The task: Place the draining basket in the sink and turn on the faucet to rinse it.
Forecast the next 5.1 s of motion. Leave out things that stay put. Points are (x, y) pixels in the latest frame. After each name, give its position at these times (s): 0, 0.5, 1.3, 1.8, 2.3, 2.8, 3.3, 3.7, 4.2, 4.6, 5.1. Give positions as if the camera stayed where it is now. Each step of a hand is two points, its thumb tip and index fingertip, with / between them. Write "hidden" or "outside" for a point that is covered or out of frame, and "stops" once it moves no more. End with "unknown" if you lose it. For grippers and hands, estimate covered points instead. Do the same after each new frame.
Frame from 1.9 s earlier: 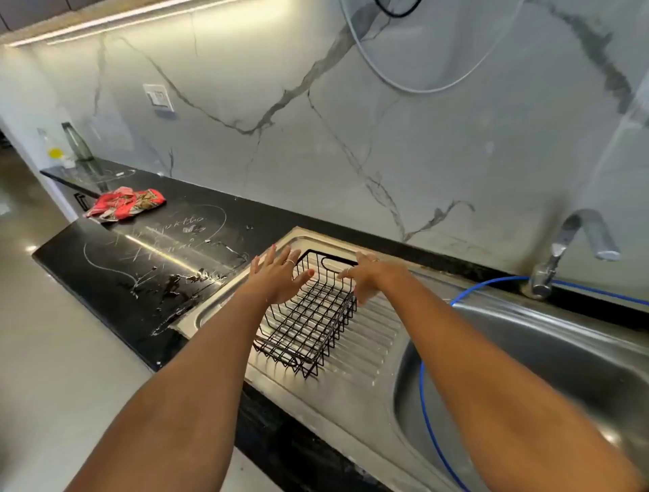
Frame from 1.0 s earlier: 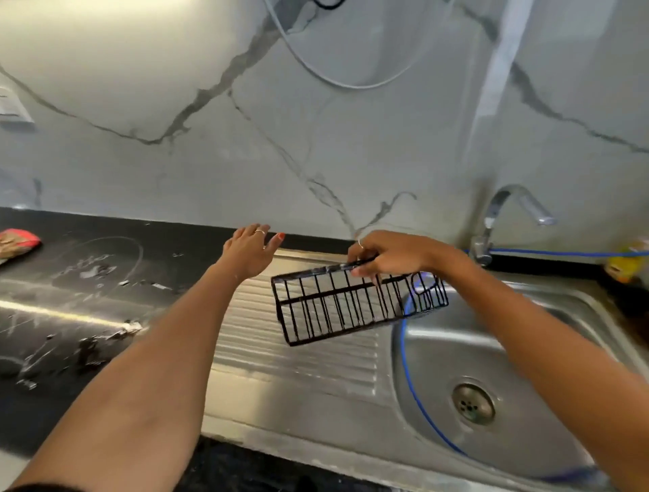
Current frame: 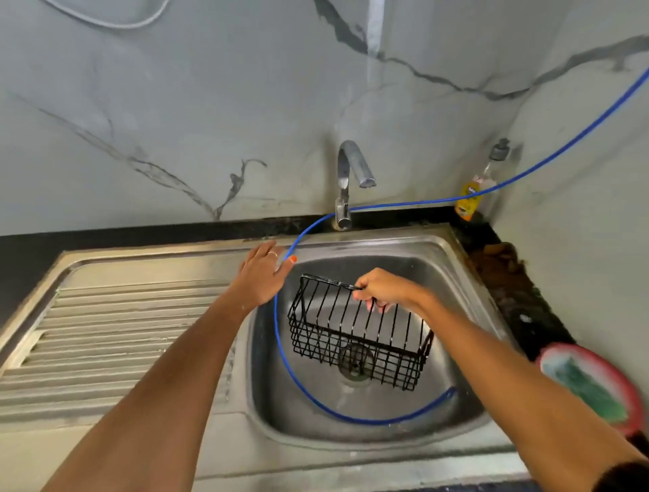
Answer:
black wire draining basket: (360, 333) (364, 351) (373, 351) (373, 351) (373, 351) (373, 351) (370, 349) (368, 349) (367, 349) stops
left hand: (290, 259)/(281, 249) (322, 261)/(313, 251) (319, 278)/(311, 261) (316, 279)/(304, 256) (326, 300)/(313, 271) (357, 326)/(356, 312) (361, 331)/(353, 300) (363, 332)/(355, 298) (360, 336)/(355, 300) (353, 341)/(357, 304) (358, 350)/(361, 313)
right hand: (355, 295)/(357, 302) (366, 316)/(363, 322) (367, 302)/(366, 312) (325, 236)/(335, 216) (333, 227)/(332, 239) (339, 233)/(351, 255) (346, 236)/(362, 258) (336, 243)/(346, 265) (358, 249)/(347, 248) (347, 218)/(340, 211) (362, 262)/(351, 270)

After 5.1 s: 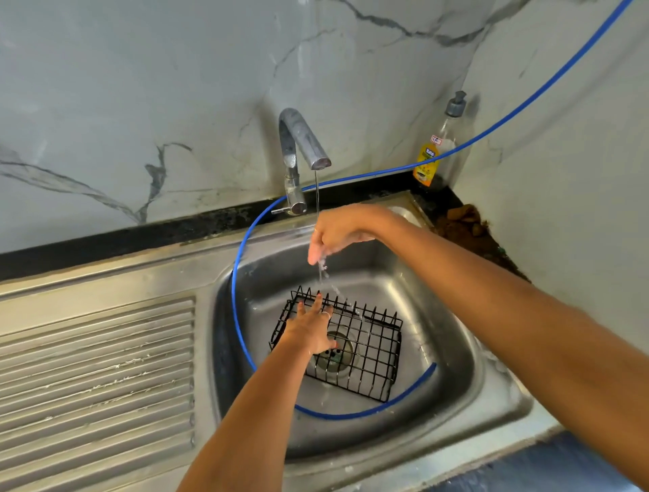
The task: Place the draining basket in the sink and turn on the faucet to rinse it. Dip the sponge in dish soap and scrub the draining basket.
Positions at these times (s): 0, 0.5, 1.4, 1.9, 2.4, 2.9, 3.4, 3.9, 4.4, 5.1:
black wire draining basket: (340, 343) (338, 344) (347, 319) (328, 311) (313, 317) (302, 306) (302, 311) (304, 327) (326, 334) (350, 328)
chrome faucet handle: (292, 209) (292, 209) (292, 209) (292, 209) (292, 209) (272, 220) (298, 205) stops
left hand: (334, 343)/(331, 302) (335, 370)/(330, 303) (333, 305)/(342, 288) (301, 294)/(307, 294) (295, 290)/(295, 294) (281, 289)/(281, 295) (270, 294)/(280, 285) (265, 310)/(277, 311) (278, 329)/(302, 324) (347, 318)/(343, 328)
right hand: (326, 254)/(314, 265) (319, 276)/(318, 275) (305, 232)/(312, 255) (303, 232)/(315, 254) (300, 213)/(299, 221) (269, 222)/(275, 220) (304, 205)/(304, 212) (332, 222)/(335, 241) (310, 352)/(306, 331) (355, 372)/(348, 337)

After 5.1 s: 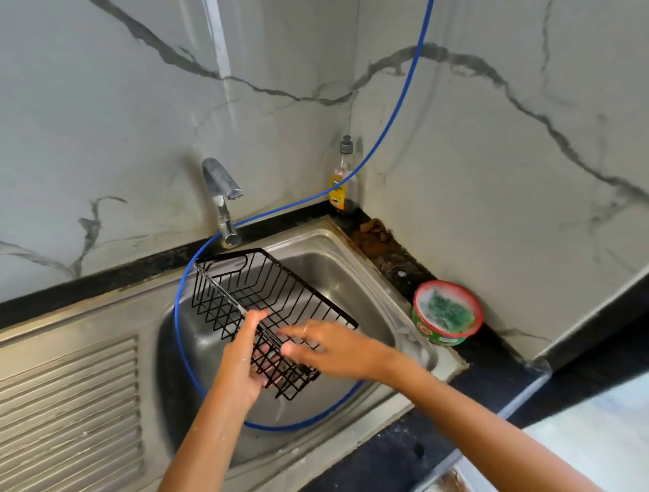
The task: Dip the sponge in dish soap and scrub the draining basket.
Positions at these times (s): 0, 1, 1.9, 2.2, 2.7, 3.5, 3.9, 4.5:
black wire draining basket: (271, 314) (286, 317) (276, 323) (268, 317) (265, 315) (265, 313) (269, 313) (253, 326)
green sponge scrubber: (448, 311) hidden (434, 307) (427, 277) (260, 249) (274, 278) (277, 285) (291, 361)
left hand: (274, 313)/(275, 327) (280, 307)/(268, 320) (269, 319)/(259, 326) (260, 308)/(245, 325) (255, 301)/(235, 318) (264, 298)/(228, 321) (267, 302)/(235, 328) (246, 312)/(233, 346)
right hand: (279, 349)/(275, 328) (430, 314)/(431, 292) (438, 309)/(438, 297) (442, 274)/(435, 262) (294, 245)/(265, 226) (292, 278)/(268, 268) (277, 275)/(266, 271) (299, 354)/(277, 357)

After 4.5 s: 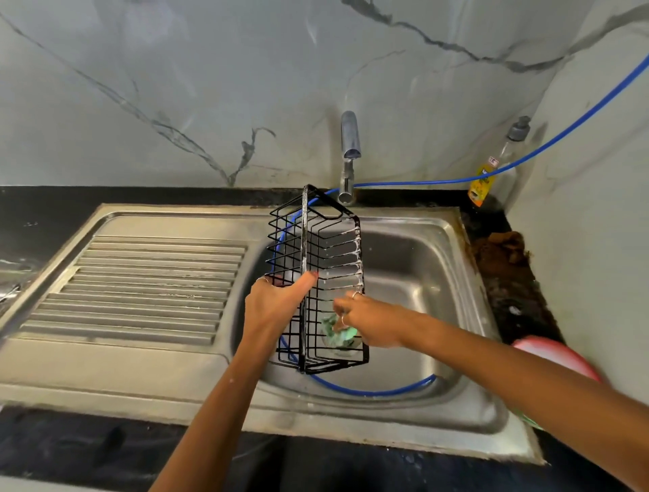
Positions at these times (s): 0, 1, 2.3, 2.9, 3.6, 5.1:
black wire draining basket: (317, 284) (287, 244) (314, 275) (306, 271) (310, 259) (293, 278)
green sponge scrubber: (341, 332) (291, 344) (365, 205) (357, 215) (359, 256) (332, 177)
left hand: (315, 269)/(296, 291) (273, 242)/(274, 262) (285, 257)/(291, 271) (285, 254)/(285, 273) (295, 244)/(280, 257) (279, 262)/(274, 270)
right hand: (354, 330)/(334, 321) (296, 337)/(282, 332) (376, 195)/(363, 189) (362, 213)/(360, 215) (363, 258)/(355, 259) (352, 170)/(330, 161)

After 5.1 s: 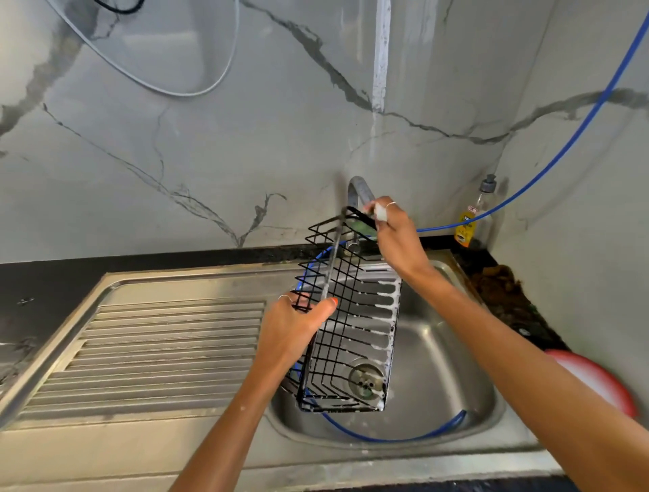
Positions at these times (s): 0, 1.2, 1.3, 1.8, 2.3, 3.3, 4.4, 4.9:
black wire draining basket: (347, 314) (379, 321) (380, 318) (367, 313) (356, 319) (360, 303) (368, 327) (376, 325)
green sponge scrubber: (365, 225) (348, 264) (357, 261) (376, 265) (371, 265) (358, 266) (354, 295) (374, 222)
left hand: (337, 299)/(324, 311) (386, 296)/(357, 294) (379, 293)/(358, 296) (341, 299)/(349, 291) (331, 307)/(340, 303) (331, 295)/(338, 288) (342, 308)/(356, 294) (353, 308)/(367, 303)
right hand: (381, 219)/(363, 213) (389, 282)/(354, 262) (396, 270)/(364, 254) (392, 286)/(374, 264) (388, 251)/(375, 239) (384, 261)/(375, 260) (366, 321)/(354, 292) (396, 230)/(378, 216)

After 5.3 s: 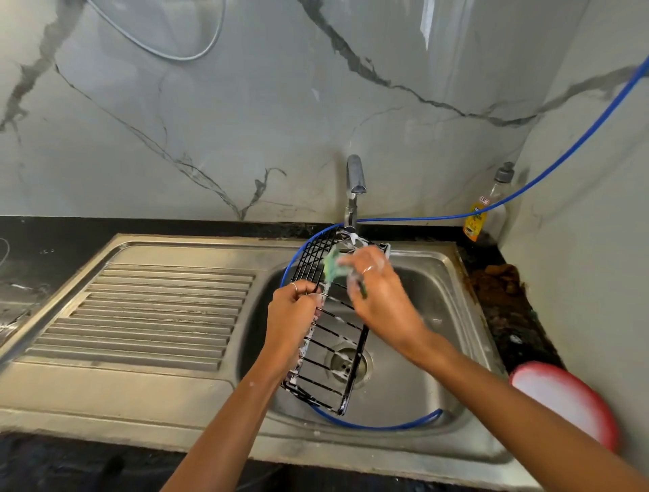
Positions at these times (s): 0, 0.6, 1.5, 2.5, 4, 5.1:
black wire draining basket: (333, 321) (335, 306) (338, 288) (341, 311) (342, 291) (347, 309)
green sponge scrubber: (336, 266) (340, 299) (336, 314) (344, 313) (317, 362) (335, 278)
left hand: (315, 299)/(327, 296) (317, 288)/(327, 284) (322, 277)/(322, 277) (302, 266)/(316, 287) (289, 256)/(299, 262) (299, 261)/(295, 267)
right hand: (351, 275)/(336, 258) (347, 313)/(340, 301) (348, 337)/(335, 318) (335, 311)/(334, 291) (318, 366)/(303, 347) (344, 280)/(332, 265)

